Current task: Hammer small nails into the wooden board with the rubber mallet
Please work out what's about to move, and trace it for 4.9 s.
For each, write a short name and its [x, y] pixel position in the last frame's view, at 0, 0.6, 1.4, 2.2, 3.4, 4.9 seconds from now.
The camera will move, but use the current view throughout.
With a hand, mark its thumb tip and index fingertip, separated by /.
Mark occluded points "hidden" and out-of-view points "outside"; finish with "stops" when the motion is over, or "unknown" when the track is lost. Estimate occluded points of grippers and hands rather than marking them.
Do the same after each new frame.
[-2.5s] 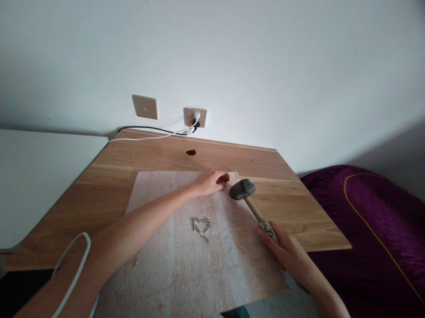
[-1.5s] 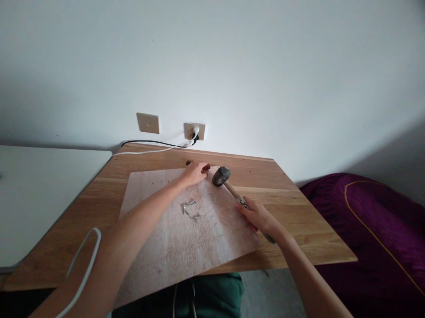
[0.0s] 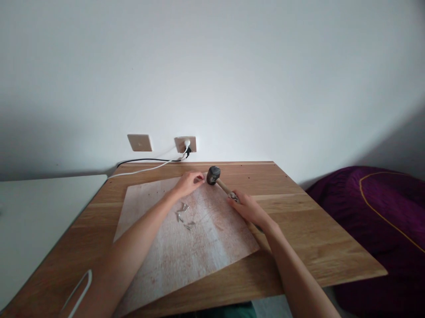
rubber mallet: [230, 193] [242, 187] [251, 195] [248, 197] stops
pale wooden board: [178, 228] [190, 226] [198, 227] stops
left hand: [204, 181]/[204, 181] [215, 182]/[216, 182] [222, 186]/[226, 187] [224, 189]/[225, 177] [224, 186]/[225, 187] [226, 188]/[218, 182]
right hand: [229, 199]/[231, 202] [238, 191]/[238, 193] [248, 198]/[248, 200] [246, 201]/[248, 206] stops

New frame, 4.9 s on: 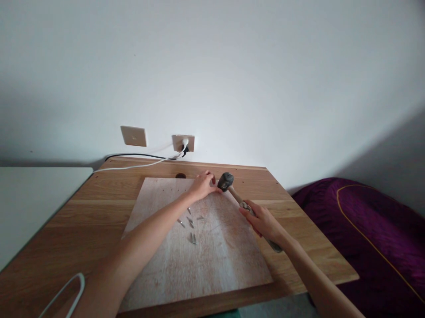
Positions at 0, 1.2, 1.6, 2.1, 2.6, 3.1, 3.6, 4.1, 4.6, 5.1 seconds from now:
rubber mallet: [244, 205] [246, 205] [249, 204] [249, 200] [249, 202] [249, 203] [247, 202] [248, 208] [248, 215] [249, 215]
small metal nail: [201, 217] [201, 217] [201, 217] [201, 217] [201, 217] [201, 217] [201, 217] [201, 217] [203, 217] [207, 185]
left hand: [221, 191]/[214, 185] [221, 195]/[217, 185] [220, 190]/[220, 190] [221, 191]/[221, 188] [221, 188]/[221, 184] [220, 190]/[221, 191] [220, 190]/[222, 192] [217, 183]/[220, 183] [201, 220]/[209, 217] [208, 190]/[212, 190]
right hand: [240, 208]/[241, 212] [242, 207]/[244, 212] [245, 206]/[248, 212] [245, 204]/[246, 209] [245, 206]/[247, 211] [244, 206]/[248, 213] [243, 206]/[246, 212] [244, 212]/[244, 214] [245, 218]/[243, 218] [246, 217]/[242, 216]

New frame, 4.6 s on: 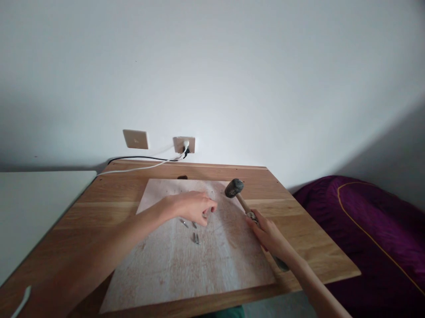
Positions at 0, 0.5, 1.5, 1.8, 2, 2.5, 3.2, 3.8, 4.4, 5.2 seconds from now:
rubber mallet: [250, 215] [251, 214] [250, 214] [250, 212] [247, 207] [234, 204] [233, 207] [238, 204] [239, 207] [258, 211]
small metal nail: [205, 217] [209, 186] [213, 190] stops
left hand: [203, 220]/[211, 217] [210, 191]/[213, 190] [214, 191]/[214, 191] [215, 191]/[213, 190] [214, 190]/[212, 191] [213, 193]/[212, 186] [213, 195]/[213, 186] [212, 193]/[212, 190] [211, 190]/[212, 191] [217, 187]/[215, 179]
right hand: [247, 218]/[244, 218] [247, 217]/[244, 216] [247, 217]/[245, 218] [247, 216]/[245, 216] [244, 210]/[243, 211] [231, 209]/[231, 210] [231, 210]/[230, 210] [234, 208]/[232, 206] [236, 209]/[234, 207] [248, 209]/[250, 213]

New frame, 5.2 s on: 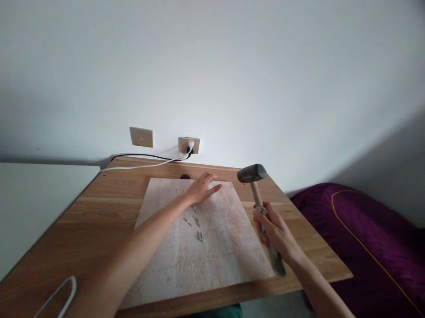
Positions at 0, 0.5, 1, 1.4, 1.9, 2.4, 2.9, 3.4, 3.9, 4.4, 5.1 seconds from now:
rubber mallet: [262, 212] [245, 221] [243, 224] [242, 223] [243, 223] [244, 222] [233, 204] [233, 204] [231, 208] [236, 224] [229, 208]
small metal nail: [195, 209] [195, 209] [200, 194] [207, 186] [208, 189] [207, 191] [207, 189] [207, 188] [206, 191] stops
left hand: [221, 188]/[218, 180] [189, 209]/[196, 207] [197, 196]/[200, 199] [204, 186]/[209, 189] [205, 190]/[210, 191] [208, 191]/[206, 190] [206, 190]/[209, 193] [205, 190]/[208, 191] [206, 193]/[207, 186] [206, 190]/[206, 191] [207, 195]/[206, 185]
right hand: [252, 210]/[253, 214] [241, 223]/[240, 224] [239, 225]/[236, 223] [240, 225]/[236, 221] [240, 225]/[237, 222] [240, 224]/[237, 223] [229, 206]/[228, 206] [228, 206]/[227, 206] [226, 210]/[226, 211] [232, 228]/[231, 228] [224, 210]/[224, 211]

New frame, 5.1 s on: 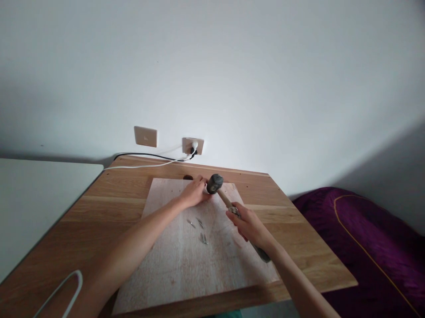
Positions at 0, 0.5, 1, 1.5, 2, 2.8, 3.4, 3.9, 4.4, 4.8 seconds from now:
rubber mallet: [232, 209] [239, 223] [231, 209] [238, 223] [237, 224] [237, 224] [236, 223] [237, 224] [237, 223] [238, 220]
small metal nail: [201, 225] [201, 225] [201, 225] [202, 224] [204, 201] [201, 188] stops
left hand: [210, 195]/[209, 186] [207, 191]/[209, 192] [209, 197]/[209, 186] [198, 221]/[203, 220] [202, 205]/[202, 204] [200, 189]/[200, 190] stops
right hand: [228, 212]/[227, 212] [233, 225]/[232, 225] [227, 210]/[227, 211] [232, 226]/[232, 228] [233, 226]/[230, 226] [233, 226]/[230, 227] [232, 225]/[229, 222] [232, 225]/[229, 221] [231, 224]/[231, 225] [231, 220]/[231, 224]

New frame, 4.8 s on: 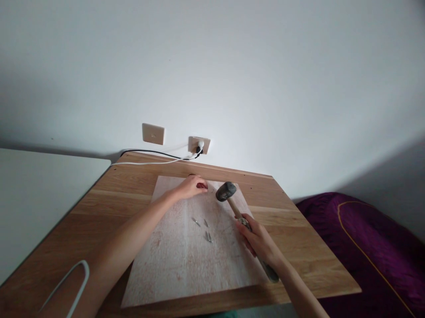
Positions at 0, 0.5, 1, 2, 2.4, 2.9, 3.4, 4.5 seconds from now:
rubber mallet: [242, 221] [227, 209] [240, 227] [237, 225] [229, 205] [236, 222] [234, 222] [240, 220]
left hand: [207, 191]/[206, 191] [207, 194]/[205, 186] [205, 190]/[206, 191] [206, 190]/[206, 191] [207, 196]/[206, 187] [206, 189]/[205, 190] [205, 189]/[205, 190] [206, 213]/[213, 217]
right hand: [236, 221]/[235, 224] [223, 211]/[223, 213] [235, 227]/[233, 227] [233, 226]/[231, 226] [225, 208]/[225, 210] [231, 223]/[229, 223] [231, 223]/[228, 223] [235, 220]/[233, 224]

